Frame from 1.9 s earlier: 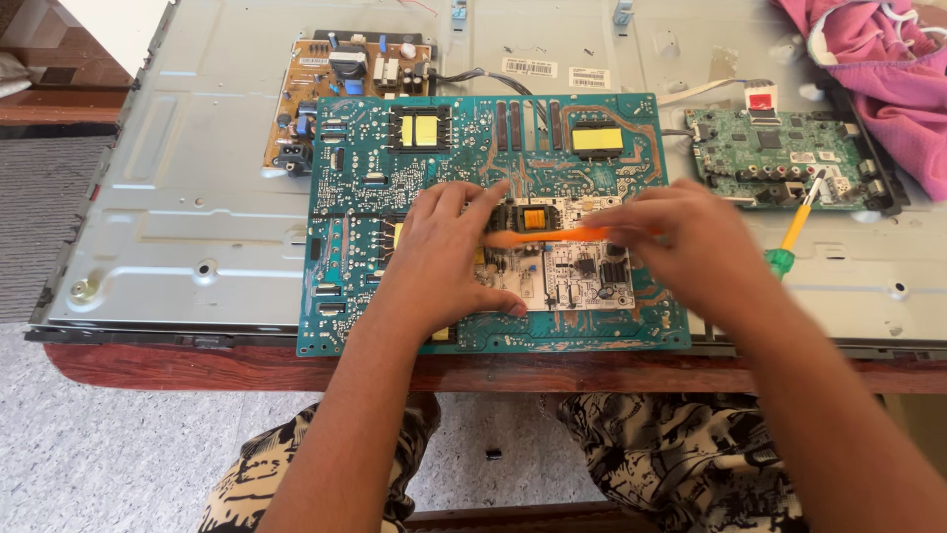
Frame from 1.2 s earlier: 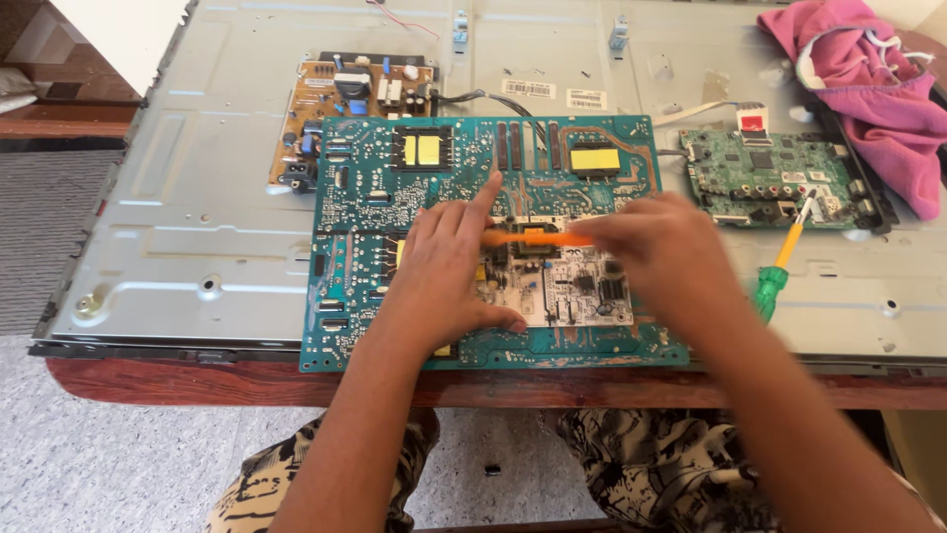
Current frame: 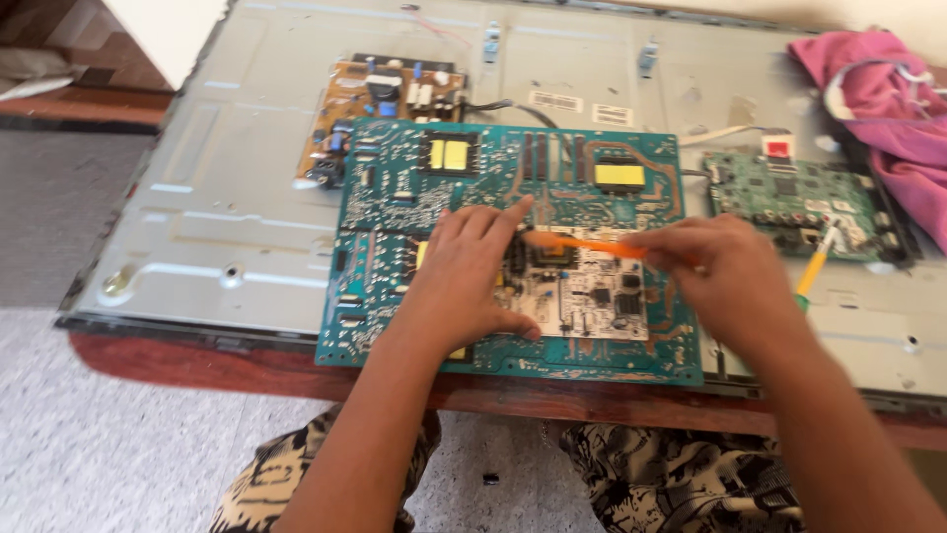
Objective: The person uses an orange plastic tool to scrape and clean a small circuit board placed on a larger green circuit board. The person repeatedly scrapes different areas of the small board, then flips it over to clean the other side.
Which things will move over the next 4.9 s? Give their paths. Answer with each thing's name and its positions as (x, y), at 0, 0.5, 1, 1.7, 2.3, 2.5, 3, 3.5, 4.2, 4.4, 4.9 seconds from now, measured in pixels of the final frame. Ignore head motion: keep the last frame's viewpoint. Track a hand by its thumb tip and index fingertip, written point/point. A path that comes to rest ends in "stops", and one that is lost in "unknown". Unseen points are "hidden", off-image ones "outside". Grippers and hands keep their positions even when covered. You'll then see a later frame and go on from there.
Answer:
orange plastic toothbrush: (610, 247) (629, 268) (630, 283) (596, 290) (642, 273) (605, 281) (550, 323) (508, 287) (513, 275) (514, 246) (519, 263)
left hand: (537, 343)/(527, 196) (540, 341)/(527, 206) (535, 339)/(530, 214) (533, 341)/(532, 212) (534, 342)/(532, 214) (537, 343)/(534, 210) (540, 350)/(526, 196) (515, 350)/(495, 201) (505, 340)/(495, 215) (509, 350)/(494, 217) (510, 353)/(501, 220)
right hand: (648, 255)/(630, 241) (665, 275)/(643, 257) (663, 280)/(643, 267) (640, 291)/(616, 276) (693, 279)/(655, 258) (649, 286)/(618, 266) (581, 357)/(547, 297) (539, 354)/(520, 287) (543, 378)/(529, 291) (535, 349)/(526, 259) (549, 368)/(537, 280)

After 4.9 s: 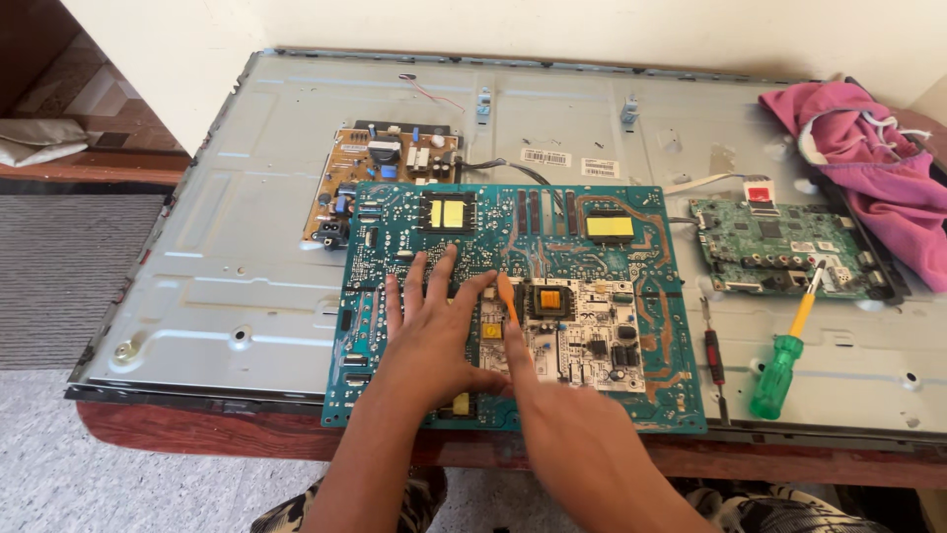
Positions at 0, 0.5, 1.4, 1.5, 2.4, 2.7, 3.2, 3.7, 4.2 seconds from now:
orange plastic toothbrush: (511, 309) (515, 336) (584, 341) (581, 338) (599, 345) (598, 364) (568, 360) (586, 344) (600, 327)
right hand: (543, 411)/(528, 325) (589, 412)/(540, 335) (647, 366)/(577, 328) (641, 364)/(576, 328) (663, 361)/(587, 337) (646, 373)/(590, 354) (630, 371)/(575, 352) (644, 357)/(588, 332) (659, 342)/(605, 315)

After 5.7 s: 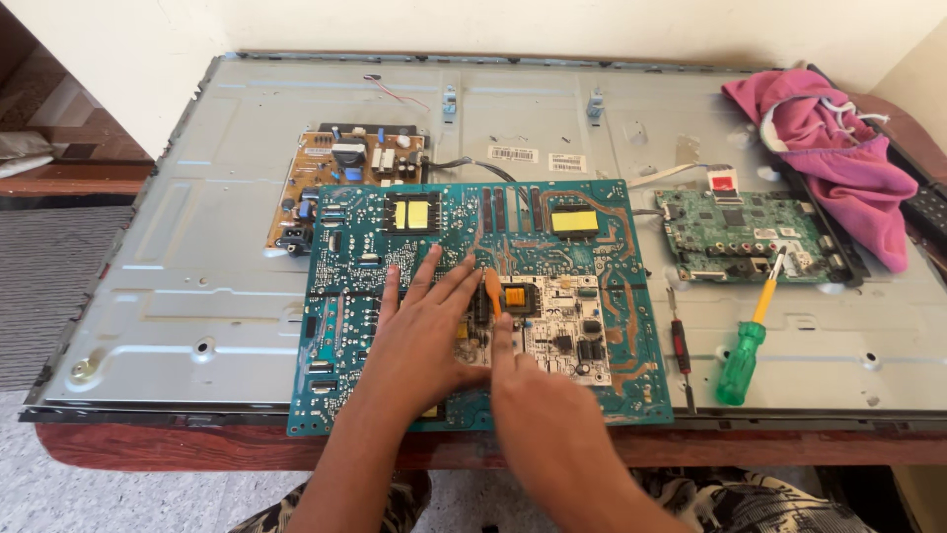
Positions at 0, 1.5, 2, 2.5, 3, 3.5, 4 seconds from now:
orange plastic toothbrush: (496, 305) (553, 313) (554, 309) (553, 290) (595, 304) (602, 319) (603, 333)
left hand: (499, 378)/(481, 264) (502, 396)/(480, 265) stops
right hand: (520, 397)/(514, 317) (575, 390)/(565, 316) (585, 396)/(573, 314) (569, 359)/(570, 302) (638, 316)/(604, 289) (655, 334)/(619, 312) (652, 346)/(615, 324)

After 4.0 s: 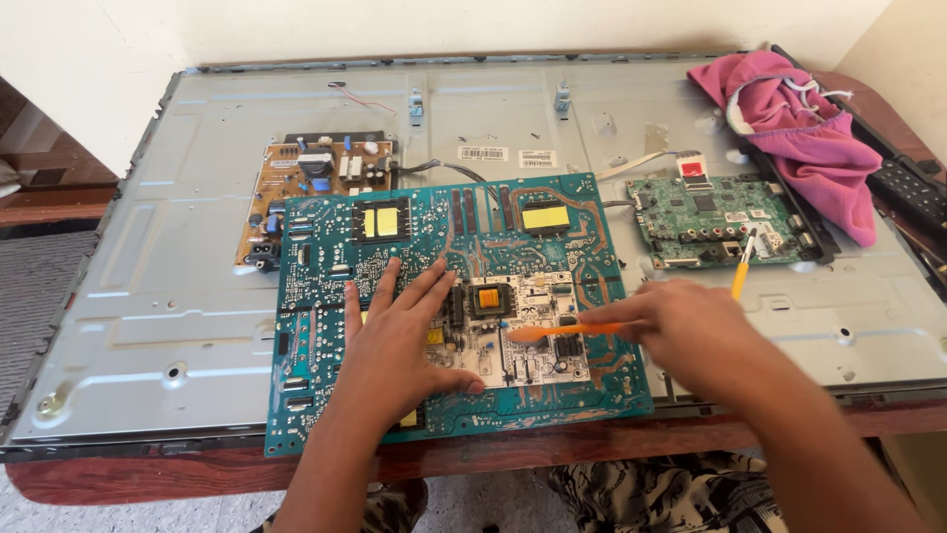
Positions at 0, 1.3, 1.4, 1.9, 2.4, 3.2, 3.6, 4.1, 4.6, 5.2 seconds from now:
orange plastic toothbrush: (583, 329) (612, 362) (641, 356) (639, 329) (628, 302) (594, 283) (574, 290) (516, 303) (510, 306) (484, 324)
right hand: (632, 339)/(595, 319) (650, 374)/(618, 355) (670, 368)/(642, 347) (665, 345)/(642, 327) (648, 316)/(625, 293) (627, 298)/(598, 277) (611, 312)/(583, 288) (535, 371)/(540, 318) (525, 383)/(532, 320) (512, 401)/(511, 333)

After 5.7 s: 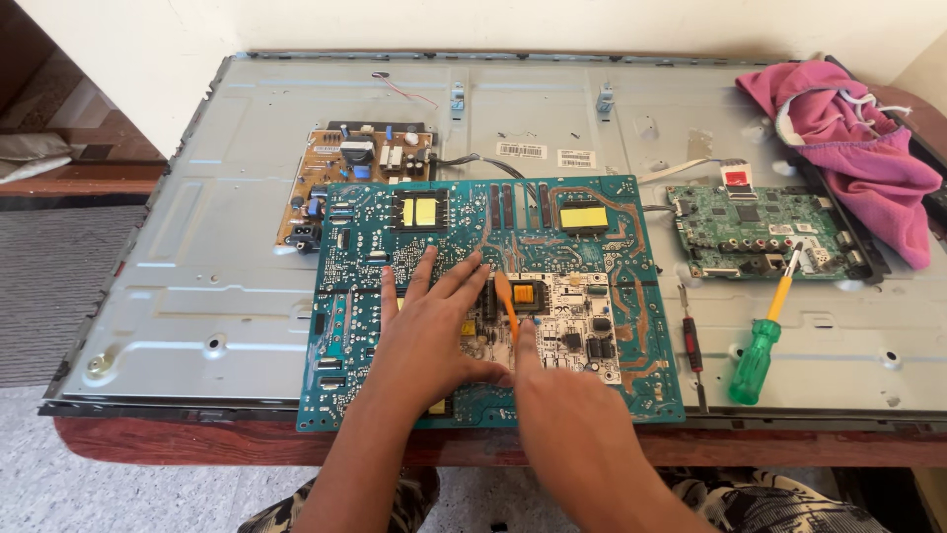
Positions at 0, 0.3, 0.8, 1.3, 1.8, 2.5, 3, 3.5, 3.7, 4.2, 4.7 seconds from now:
orange plastic toothbrush: (511, 311) (526, 356) (516, 361) (527, 341) (526, 340) (582, 338) (519, 369) (577, 366) (577, 373) (595, 344) (614, 342)
left hand: (507, 389)/(485, 263) (509, 393)/(486, 263) (508, 390)/(482, 261) (506, 391)/(484, 261) (507, 391)/(484, 261) (484, 411)/(486, 263) (481, 401)/(489, 266) (482, 402)/(490, 268) (487, 406)/(488, 269) (527, 397)/(511, 259) (519, 371)/(516, 268)
right hand: (537, 395)/(534, 324) (566, 430)/(550, 357) (556, 432)/(544, 370) (581, 356)/(541, 333) (584, 359)/(541, 335) (603, 358)/(568, 331) (567, 375)/(522, 344) (613, 384)/(573, 357) (614, 390)/(579, 360) (628, 364)/(599, 338) (640, 361)/(612, 333)

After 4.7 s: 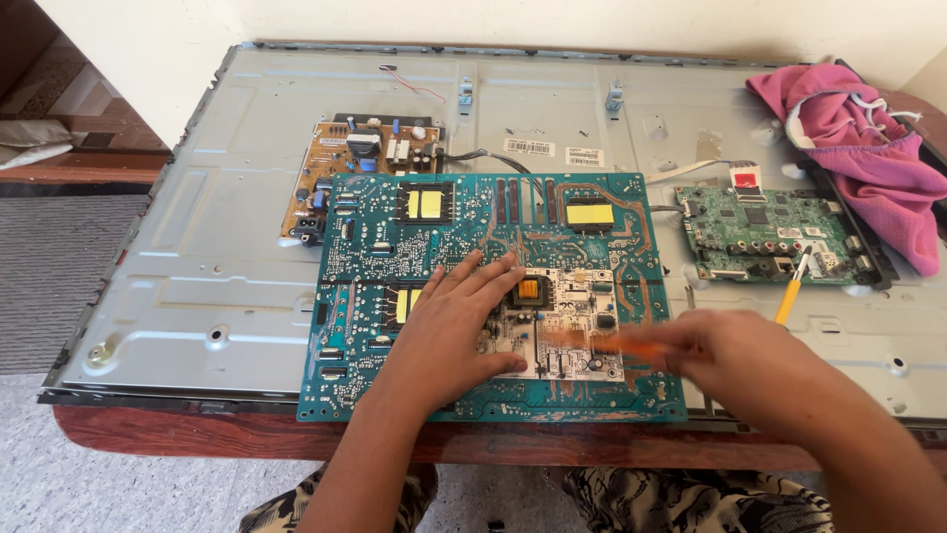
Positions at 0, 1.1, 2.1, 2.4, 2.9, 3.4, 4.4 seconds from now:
orange plastic toothbrush: (618, 345) (544, 276) (559, 272) (571, 297) (582, 317) (574, 323) (568, 298)
left hand: (522, 372)/(521, 268) (522, 351)/(519, 269) stops
right hand: (644, 366)/(616, 337) (549, 346)/(557, 281) (560, 349)/(574, 277) (575, 359)/(581, 282) (579, 378)/(588, 300) (574, 386)/(576, 309) (568, 351)/(565, 281)

